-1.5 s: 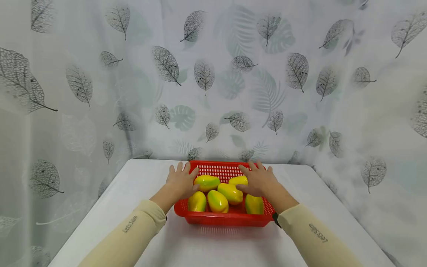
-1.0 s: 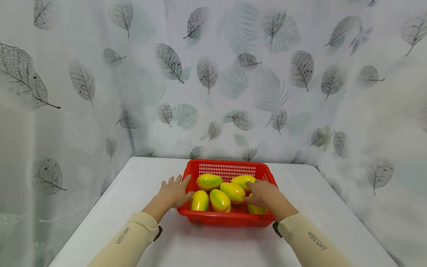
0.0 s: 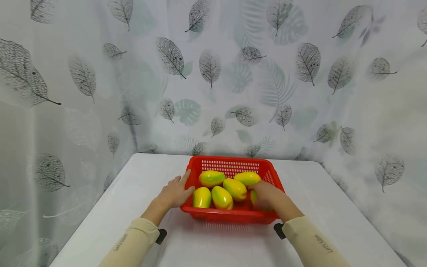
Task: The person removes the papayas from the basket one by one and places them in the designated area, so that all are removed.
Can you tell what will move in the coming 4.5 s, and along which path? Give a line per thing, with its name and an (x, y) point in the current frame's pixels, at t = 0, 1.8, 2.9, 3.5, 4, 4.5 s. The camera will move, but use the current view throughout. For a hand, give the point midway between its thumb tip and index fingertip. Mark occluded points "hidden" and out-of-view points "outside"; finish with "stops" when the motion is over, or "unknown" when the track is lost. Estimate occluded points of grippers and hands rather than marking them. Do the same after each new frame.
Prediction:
yellow-green papaya: (258, 198) (293, 199) stops
right hand: (253, 200) (287, 190) (285, 171) (235, 178) (220, 192) (218, 197)

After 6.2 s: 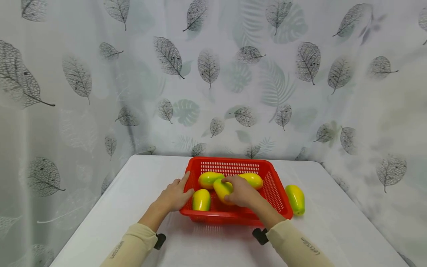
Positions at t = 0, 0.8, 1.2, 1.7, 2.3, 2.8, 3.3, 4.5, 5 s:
yellow-green papaya: (223, 191) (231, 190) (238, 181) (246, 178) (263, 174) (289, 172) (309, 178) (318, 197) (315, 203)
right hand: (225, 191) (232, 189) (239, 180) (248, 176) (265, 173) (291, 170) (311, 176) (321, 194) (318, 199)

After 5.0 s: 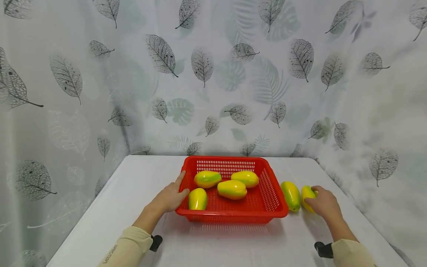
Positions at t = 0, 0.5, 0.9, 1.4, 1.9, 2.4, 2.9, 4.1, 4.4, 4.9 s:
right hand: (313, 195) (313, 196) (312, 194) (293, 177) (262, 172) (245, 178) (239, 180) (237, 185) (236, 187) (236, 188)

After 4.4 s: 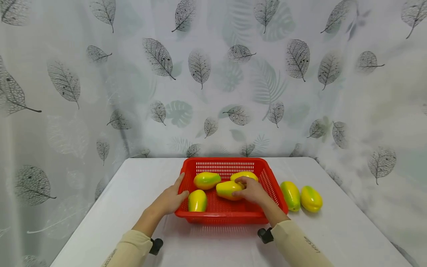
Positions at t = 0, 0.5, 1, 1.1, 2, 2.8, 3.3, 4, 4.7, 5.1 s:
yellow-green papaya: (230, 191) (229, 190) (229, 191) (229, 191) (228, 191) (227, 190) (227, 191) (229, 188) (232, 183) (238, 179)
right hand: (235, 188) (235, 189) (235, 189) (235, 189) (235, 189) (234, 189) (233, 189) (235, 187) (239, 181) (245, 177)

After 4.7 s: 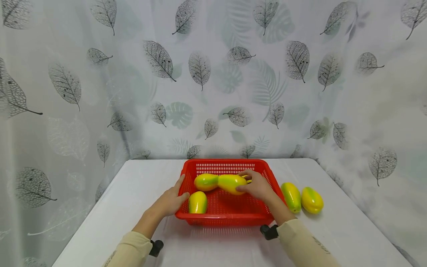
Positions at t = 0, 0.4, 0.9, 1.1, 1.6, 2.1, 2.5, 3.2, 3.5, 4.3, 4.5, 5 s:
yellow-green papaya: (232, 184) (238, 180) (250, 174) (257, 171) (273, 168) (289, 168) (306, 171) (333, 187) (335, 192) (336, 202) stops
right hand: (239, 182) (246, 178) (258, 173) (265, 171) (281, 167) (299, 167) (318, 171) (347, 189) (350, 195) (349, 205) stops

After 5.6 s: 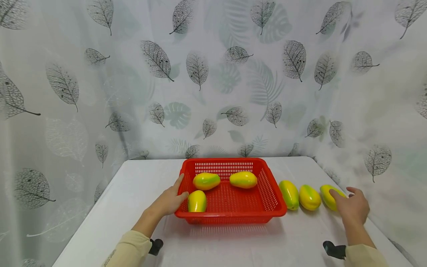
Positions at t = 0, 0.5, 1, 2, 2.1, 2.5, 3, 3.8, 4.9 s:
right hand: (345, 191) (316, 171) (282, 163) (249, 169) (248, 171) (246, 174) (246, 178) stops

